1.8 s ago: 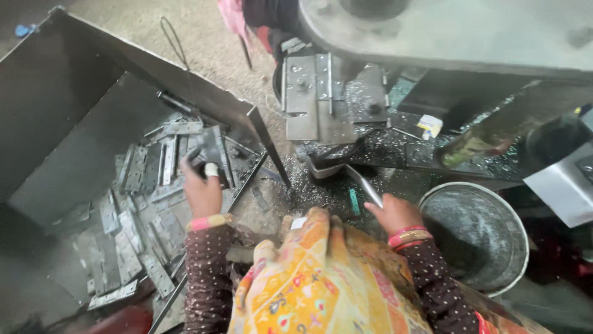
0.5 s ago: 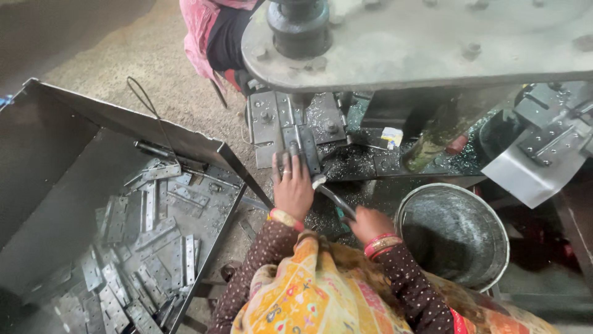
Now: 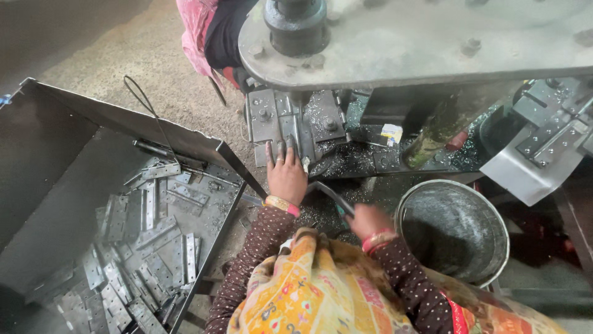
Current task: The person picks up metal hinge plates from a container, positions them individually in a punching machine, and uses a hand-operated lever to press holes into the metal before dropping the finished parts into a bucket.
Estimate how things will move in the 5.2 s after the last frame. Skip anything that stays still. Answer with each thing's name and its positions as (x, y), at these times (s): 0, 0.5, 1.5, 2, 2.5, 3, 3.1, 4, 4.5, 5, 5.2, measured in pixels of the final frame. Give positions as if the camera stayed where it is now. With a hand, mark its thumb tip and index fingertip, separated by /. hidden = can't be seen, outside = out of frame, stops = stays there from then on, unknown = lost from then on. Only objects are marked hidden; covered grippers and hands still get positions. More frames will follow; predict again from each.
steel hinge plate: (295, 137) (291, 127) (289, 116) (293, 111) (303, 146) (283, 134) (271, 157) (300, 141) (302, 134) (298, 130) (297, 126)
left hand: (301, 166)/(293, 152) (299, 153)/(291, 143) (299, 141)/(293, 135) (291, 132)/(290, 122) (302, 173)/(299, 160) (296, 145)/(292, 140) (298, 145)/(294, 139) (307, 167)/(297, 143) (315, 155)/(299, 136) (301, 157)/(294, 140) (300, 148)/(293, 137)
right hand: (344, 218)/(356, 220) (343, 210)/(354, 212) (344, 220)/(355, 221) (345, 224)/(358, 227) (339, 196)/(354, 194) (341, 198)/(355, 197) (341, 198)/(355, 198) (340, 205)/(359, 205) (342, 206)/(359, 205) (343, 214)/(357, 217) (341, 210)/(356, 212)

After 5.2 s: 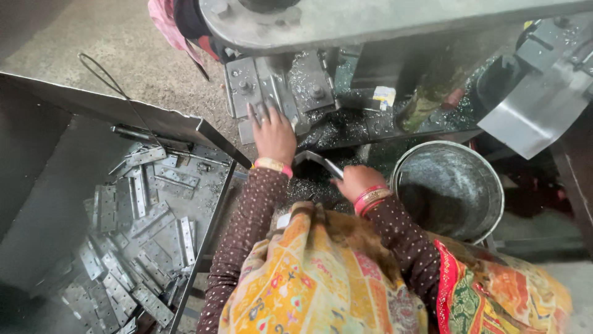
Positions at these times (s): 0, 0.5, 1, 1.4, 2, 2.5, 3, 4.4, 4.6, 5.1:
steel hinge plate: (279, 97) (278, 90) (275, 82) (267, 76) stops
steel hinge plate: (176, 178) (176, 178) (176, 178) (176, 178) (176, 178) (179, 179) (181, 180) (261, 122) (284, 130) (287, 122)
left hand: (284, 122)/(276, 110) (285, 122)/(278, 109) (280, 118)/(277, 106) (272, 105)/(270, 95) (207, 176)/(193, 169) (179, 180)/(154, 165) (183, 178)/(169, 173) (268, 154)/(249, 131) (298, 163)/(281, 141) (295, 153)/(284, 135)
right hand: (333, 183)/(349, 184) (334, 184)/(349, 185) (335, 188)/(349, 187) (341, 192)/(352, 192) (343, 186)/(363, 187) (347, 190)/(368, 191) (345, 189)/(366, 189) (339, 189)/(357, 189) (338, 189)/(356, 189) (334, 187)/(353, 186)

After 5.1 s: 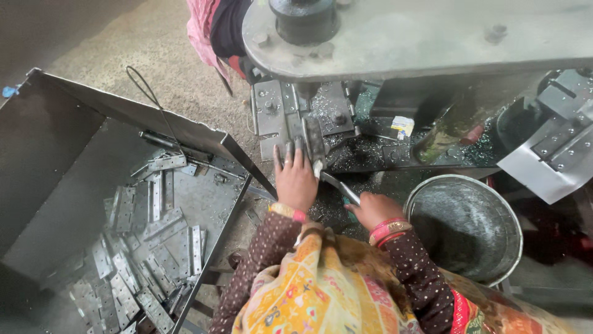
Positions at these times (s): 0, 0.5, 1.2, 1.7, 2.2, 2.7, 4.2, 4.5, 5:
steel hinge plate: (308, 139) (301, 128) (302, 126) (302, 113) (299, 109) (299, 104) (302, 100) (311, 140) (285, 130)
left hand: (311, 170)/(303, 151) (306, 156)/(300, 138) (305, 157)/(300, 142) (307, 139)/(300, 127) (303, 139)/(298, 127) (304, 130)/(301, 123) (297, 120)/(299, 108) (305, 169)/(304, 156) (289, 137)/(284, 135)

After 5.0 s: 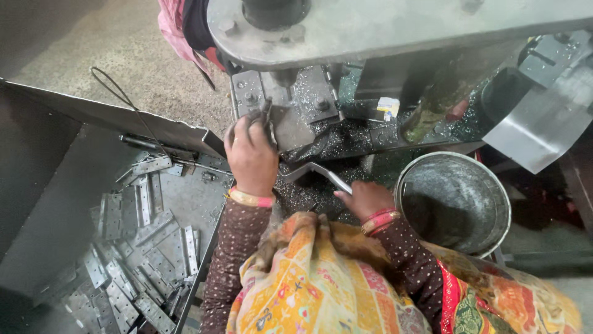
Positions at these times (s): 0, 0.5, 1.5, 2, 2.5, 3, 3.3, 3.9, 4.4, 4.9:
steel hinge plate: (266, 121) (264, 125) (285, 112) (280, 102) (278, 100) (276, 86) (275, 91) (283, 85) (276, 89) (276, 89)
left hand: (271, 128)/(266, 126) (260, 146)/(250, 124) (291, 143)/(281, 122) (286, 126)/(278, 114) (285, 124)/(279, 115) (282, 122)/(279, 110) (281, 121)/(278, 110) (286, 111)/(282, 101) (230, 214)/(221, 200) (195, 250)/(189, 249)
right hand: (337, 195)/(357, 199) (336, 193)/(355, 196) (339, 200)/(354, 203) (337, 192)/(353, 197) (337, 191)/(350, 190) (336, 191)/(350, 189) (339, 199)/(352, 199) (345, 202)/(357, 203) (346, 201)/(366, 202) (346, 201)/(368, 202)

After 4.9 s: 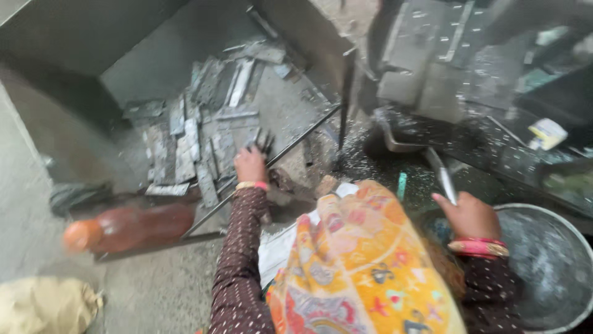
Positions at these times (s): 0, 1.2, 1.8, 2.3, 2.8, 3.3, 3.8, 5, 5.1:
bent metal press lever: (433, 158) (424, 156) (420, 162) (424, 157) (417, 163) (423, 160) (428, 161) (431, 154) (431, 151)
steel hinge plate: (260, 146) (438, 99) (437, 89) (446, 59) (444, 51) (453, 40) (441, 86) (435, 95) (445, 88)
left hand: (258, 157)/(253, 154) (421, 127)/(423, 105) (422, 127)/(421, 109) (426, 101)/(425, 85) (430, 87)/(430, 76) (433, 71)/(432, 65) (425, 121)/(426, 103) (421, 126)/(424, 89) (436, 118)/(435, 85)
right hand: (435, 196)/(455, 210) (428, 193)/(440, 201) (424, 198)/(436, 204) (424, 197)/(435, 206) (424, 199)/(433, 204) (428, 200)/(439, 204) (434, 187)/(450, 195) (433, 183)/(453, 187) (432, 185)/(453, 190)

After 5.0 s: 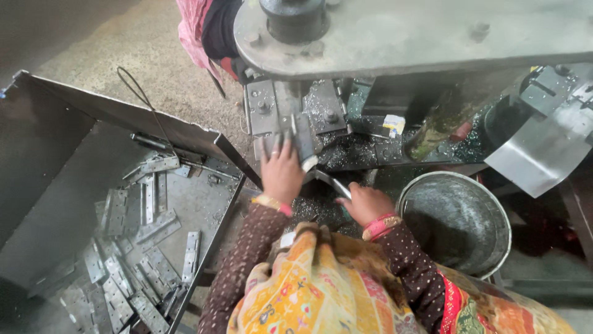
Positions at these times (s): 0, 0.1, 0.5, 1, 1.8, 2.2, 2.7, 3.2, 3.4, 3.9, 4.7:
bent metal press lever: (324, 177) (325, 175) (327, 180) (326, 189) (326, 181) (331, 190) (330, 184) stops
steel hinge plate: (297, 137) (301, 130) (297, 119) (291, 116) (292, 103) (295, 104) (288, 95) stops
steel hinge plate: (191, 256) (191, 256) (191, 256) (191, 256) (191, 256) (191, 256) (191, 256) (189, 252) (191, 240) (274, 139) (296, 134)
left hand: (302, 162)/(289, 136) (308, 152)/(296, 131) (302, 150)/(292, 131) (296, 140)/(289, 126) (292, 130)/(291, 123) (296, 126)/(292, 122) (206, 237)/(199, 228) (202, 257)/(190, 252) (198, 246)/(191, 244) (276, 163)/(271, 142) (304, 156)/(293, 139)
right hand: (337, 198)/(354, 194) (339, 200)/(356, 196) (344, 209)/(356, 210) (345, 213)/(358, 213) (345, 205)/(357, 204) (349, 216)/(360, 215) (349, 215)/(367, 215) (349, 211)/(366, 211) (347, 213)/(365, 214) stops

